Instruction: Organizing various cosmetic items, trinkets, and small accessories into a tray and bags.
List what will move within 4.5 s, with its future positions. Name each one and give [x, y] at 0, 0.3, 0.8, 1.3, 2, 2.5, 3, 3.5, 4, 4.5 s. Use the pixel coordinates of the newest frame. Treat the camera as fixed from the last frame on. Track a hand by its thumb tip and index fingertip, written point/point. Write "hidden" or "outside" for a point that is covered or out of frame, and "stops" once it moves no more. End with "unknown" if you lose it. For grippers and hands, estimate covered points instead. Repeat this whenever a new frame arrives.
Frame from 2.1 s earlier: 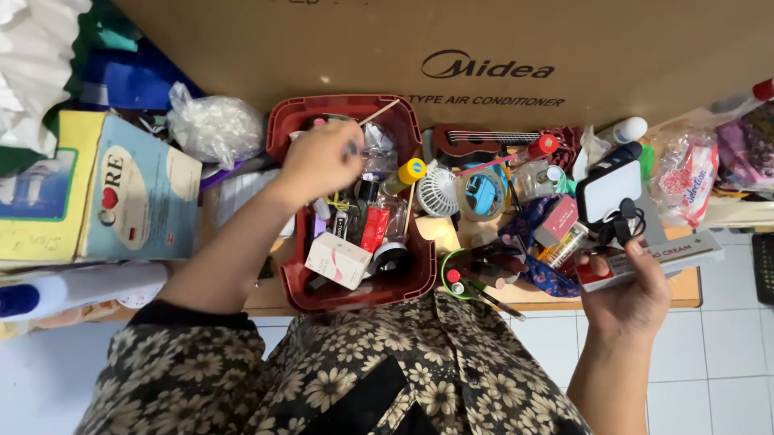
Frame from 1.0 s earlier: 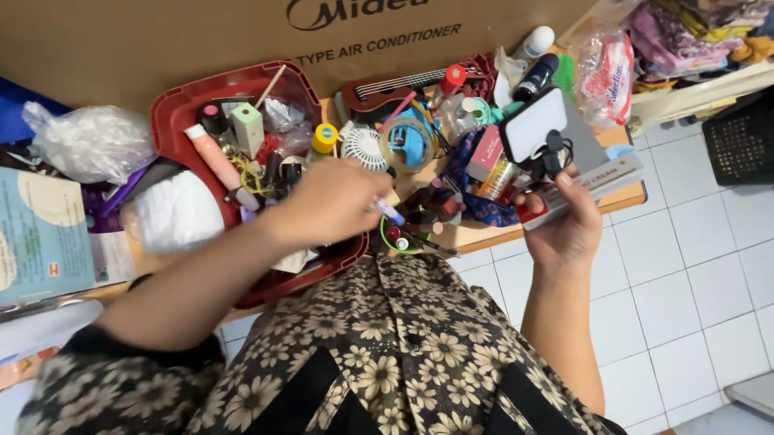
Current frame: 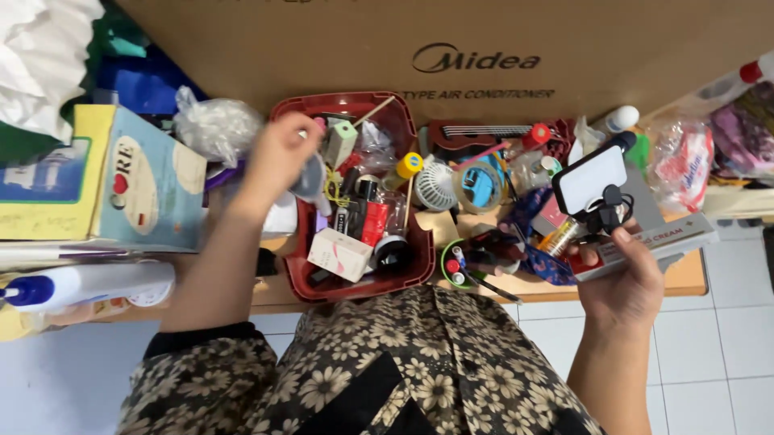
long grey and red cream box: [646, 245] [633, 241] [629, 246] [632, 246] [644, 260] [629, 250] [624, 246] [623, 247] [635, 258] [637, 262]
clip-on LED light with black cable: [593, 185] [572, 181] [570, 189] [578, 187] [591, 198] [570, 191] [563, 188] [563, 189] [580, 197] [584, 201]
round grey powder compact: [310, 179] [328, 206] [331, 221] [335, 212] [355, 177] [364, 192] [287, 195] [280, 199] hidden hidden
yellow-capped bottle: [405, 169] [405, 169] [405, 169] [405, 169] [370, 134] [386, 147] [385, 184] stops
pink bottle with white cap: [304, 156] [304, 156] [304, 156] [304, 156] [304, 156] [304, 156] [311, 164] [312, 181] [308, 143] [302, 134]
left hand: [319, 135]/[316, 134] [352, 180]/[355, 171] [341, 192]/[353, 153] [372, 195]/[357, 158] [377, 147]/[361, 124] [392, 164]/[378, 138] [305, 155]/[302, 133] [314, 173]/[317, 147] [309, 124]/[297, 105] [344, 179]/[345, 171]
right hand: [623, 237]/[620, 226] [606, 233]/[606, 219] [602, 238]/[605, 227] [609, 237]/[610, 223] [620, 249]/[622, 234] [601, 241]/[597, 218] [596, 238]/[590, 214] [596, 239]/[596, 222] [611, 249]/[612, 232] [614, 251]/[615, 235]

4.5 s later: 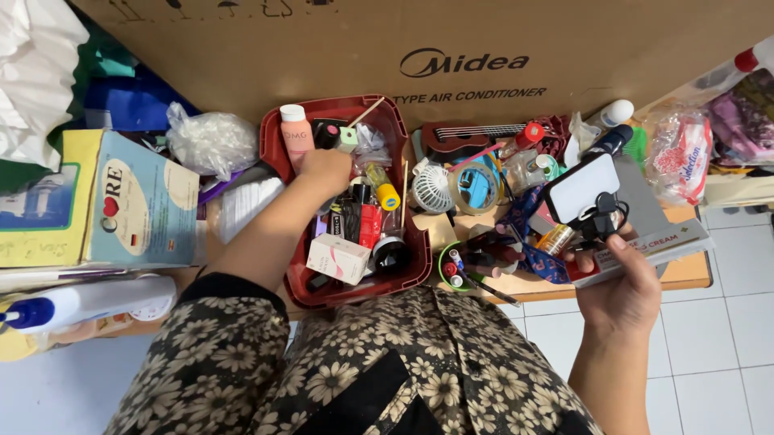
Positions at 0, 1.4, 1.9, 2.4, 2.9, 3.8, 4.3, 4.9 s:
long grey and red cream box: [641, 253] [719, 295] [746, 315] [698, 296] [626, 277] [639, 245] [646, 254] [677, 267]
clip-on LED light with black cable: [584, 192] [682, 220] [711, 239] [649, 227] [566, 223] [585, 186] [596, 193] [632, 200]
round grey powder compact: hidden [467, 238] [472, 237] [468, 237] [453, 190] hidden hidden hidden
dark red lipstick tube: hidden [514, 217] [513, 236] [515, 241] stops
left hand: [343, 179]/[344, 170] [513, 231]/[528, 211] [512, 256]/[522, 231] [511, 238]/[511, 223] [465, 148]/[472, 171] [320, 194]/[315, 178] [334, 201]/[332, 189] [362, 167]/[351, 154]
right hand: [617, 242]/[617, 226] [705, 281]/[698, 255] [730, 297]/[729, 277] [674, 278]/[670, 262] [596, 264]/[592, 246] [613, 234]/[611, 216] [623, 242]/[621, 229] [654, 252]/[656, 237]

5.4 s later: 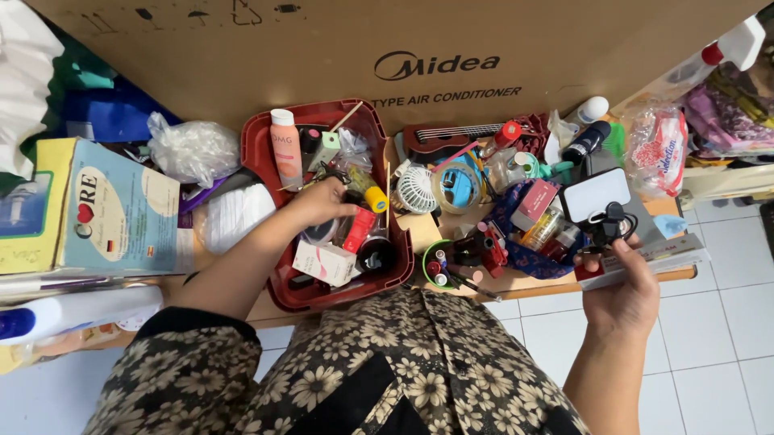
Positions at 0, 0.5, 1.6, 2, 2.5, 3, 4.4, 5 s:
long grey and red cream box: [643, 262] [642, 269] [642, 272] [641, 270] [635, 265] [638, 267] [627, 255] [633, 261]
clip-on LED light with black cable: [597, 199] [601, 204] [598, 208] [593, 207] [586, 199] [591, 205] [577, 196] [585, 199]
round grey powder compact: [321, 230] [315, 151] [307, 147] [304, 146] [316, 162] [328, 179] hidden hidden
yellow-capped bottle: [370, 193] [370, 193] [368, 168] stops
clear glass bottle with gold cap: hidden [317, 121] [337, 124] hidden hidden hidden hidden hidden
slim red cosmetic box: [358, 230] [358, 230] [358, 230] [358, 230] [358, 230] [358, 230] [358, 230] [335, 213]
left hand: [355, 212]/[340, 198] [352, 166]/[354, 156] [361, 175]/[364, 147] [347, 152]/[354, 141] [349, 166]/[329, 151] [368, 143]/[348, 131] [352, 214]/[377, 209] [316, 218]/[325, 192]
right hand: [622, 247]/[624, 233] [625, 252]/[626, 237] [622, 257]/[625, 244] [619, 254]/[619, 240] [612, 245]/[615, 234] [616, 253]/[620, 243] [605, 242]/[601, 224] [611, 247]/[611, 232]

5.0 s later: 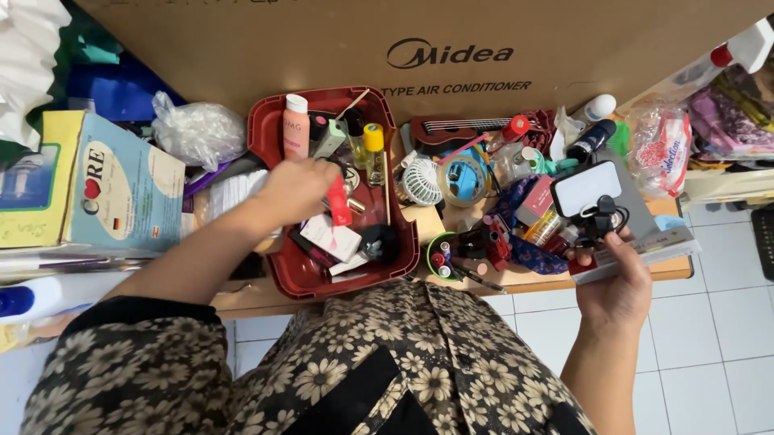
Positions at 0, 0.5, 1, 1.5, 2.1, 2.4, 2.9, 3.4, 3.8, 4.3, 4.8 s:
long grey and red cream box: [635, 254] [637, 253] [631, 255] [631, 255] [637, 256] [643, 260] [649, 268] [656, 267] [644, 253] [635, 252] [629, 252]
clip-on LED light with black cable: [589, 192] [591, 193] [587, 193] [588, 195] [593, 195] [600, 196] [609, 202] [617, 202] [599, 190] [591, 190] [585, 191]
round grey powder compact: hidden hidden hidden hidden hidden hidden hidden [305, 190] [311, 191] [317, 192] [341, 194]
clear glass bottle with gold cap: hidden [354, 197] [362, 164] [346, 156] stops
slim red cosmetic box: [339, 201] [365, 213] [365, 213] [365, 213] [370, 208] [370, 201] [480, 233] [462, 250] stops
white and pink carton: [331, 237] [331, 237] [331, 237] [331, 237] [331, 237] [331, 237] [331, 237] [331, 237] [333, 215] [366, 194] [353, 190]
left hand: [318, 207]/[328, 180] [338, 210]/[352, 180] [369, 185]/[351, 148] [354, 173]/[326, 144] [368, 213]/[359, 185] [369, 205]/[368, 179] [478, 245]/[484, 212] [358, 183]/[367, 158] [310, 234]/[320, 207] [360, 189]/[362, 177] [369, 201]/[371, 182]
right hand: [614, 239]/[613, 225] [616, 240]/[613, 224] [612, 240]/[611, 224] [613, 242]/[611, 224] [618, 242]/[618, 226] [624, 244]/[624, 230] [629, 250]/[629, 235] [639, 252]/[644, 241] [626, 238]/[625, 223] [616, 237]/[616, 223] [611, 238]/[607, 222]

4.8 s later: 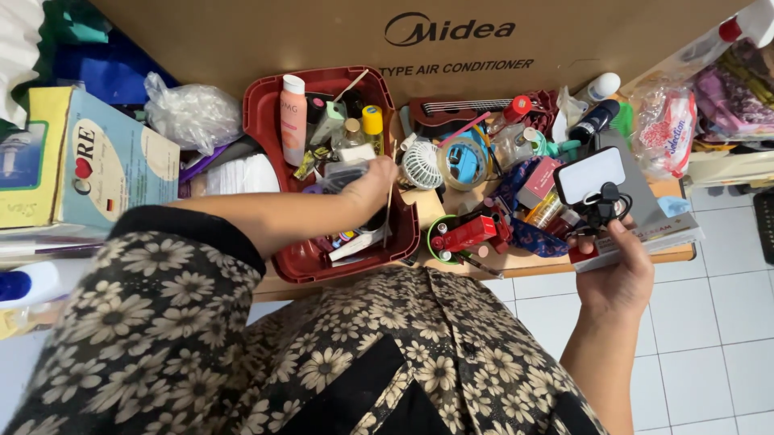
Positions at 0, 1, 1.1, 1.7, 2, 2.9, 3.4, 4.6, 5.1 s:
long grey and red cream box: [636, 242] [625, 234] [623, 229] [612, 223] [606, 216] [602, 212] [601, 213] [598, 218] [594, 214]
clip-on LED light with black cable: [593, 179] [578, 175] [575, 173] [561, 167] [555, 161] [551, 159] [550, 159] stops
round grey powder compact: [342, 181] [277, 231] [248, 232] [229, 252] [225, 245] [209, 276] [202, 283] hidden hidden
round black and white jar: [374, 217] [297, 174] [254, 179] [205, 217] [203, 210] [197, 236] [198, 238] [195, 214] [195, 214]
left hand: [371, 189]/[373, 169] [290, 183]/[288, 171] [249, 186]/[251, 174] [192, 223]/[193, 220] [201, 210]/[201, 210] [189, 241]/[186, 236] [195, 248]/[190, 254] [238, 212]/[221, 209] [216, 264]/[211, 267]
right hand: [618, 227]/[615, 211] [604, 222]/[606, 207] [603, 218]/[606, 206] [592, 210]/[594, 206] [584, 207]/[591, 200] [581, 201]/[584, 196] [580, 201]/[583, 193] [579, 202]/[585, 191] [575, 202]/[577, 195]

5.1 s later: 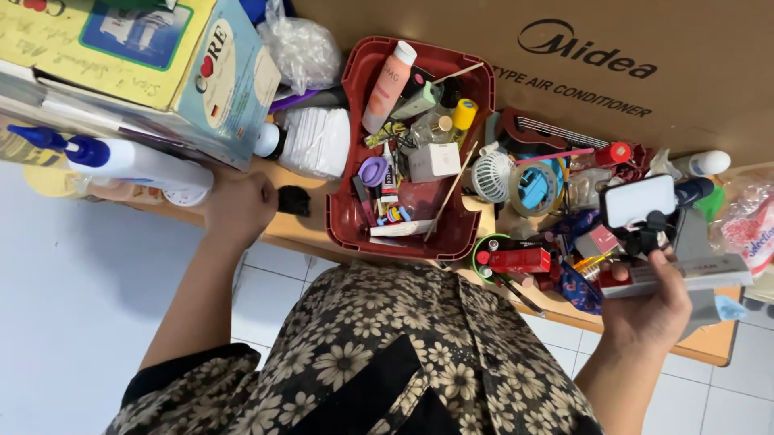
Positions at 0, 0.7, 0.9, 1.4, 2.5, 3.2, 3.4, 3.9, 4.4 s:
long grey and red cream box: [675, 274] [674, 279] [676, 292] [683, 302] [706, 323] [708, 325] [704, 332] [666, 300] [685, 302]
clip-on LED light with black cable: [640, 205] [631, 206] [636, 219] [648, 229] [682, 247] [682, 248] [677, 254] [629, 231] [644, 230]
round grey powder compact: hidden hidden hidden hidden hidden [439, 224] [439, 208] [474, 203] hidden
small purple container: [374, 170] [380, 176] [379, 178] [388, 174] hidden [386, 206] stops
pink lip gloss and black-gold lipstick tubes: [364, 202] [364, 202] [364, 202] [364, 202] [407, 195] [528, 201] [525, 186] [501, 225] [515, 222]
left hand: [277, 197]/[271, 198] [369, 198]/[375, 167] [363, 197]/[380, 173] [363, 199]/[394, 187] [381, 198]/[382, 186] [490, 230]/[507, 214] [491, 210]/[498, 199] [496, 226]/[494, 207] [383, 182]/[387, 168]
right hand: [659, 257]/[662, 250] [651, 261]/[648, 241] [656, 272]/[659, 263] [665, 284]/[661, 266] [693, 302]/[693, 289] [694, 303]/[692, 283] [692, 309]/[694, 299] [648, 279]/[649, 265] [662, 280]/[663, 266]

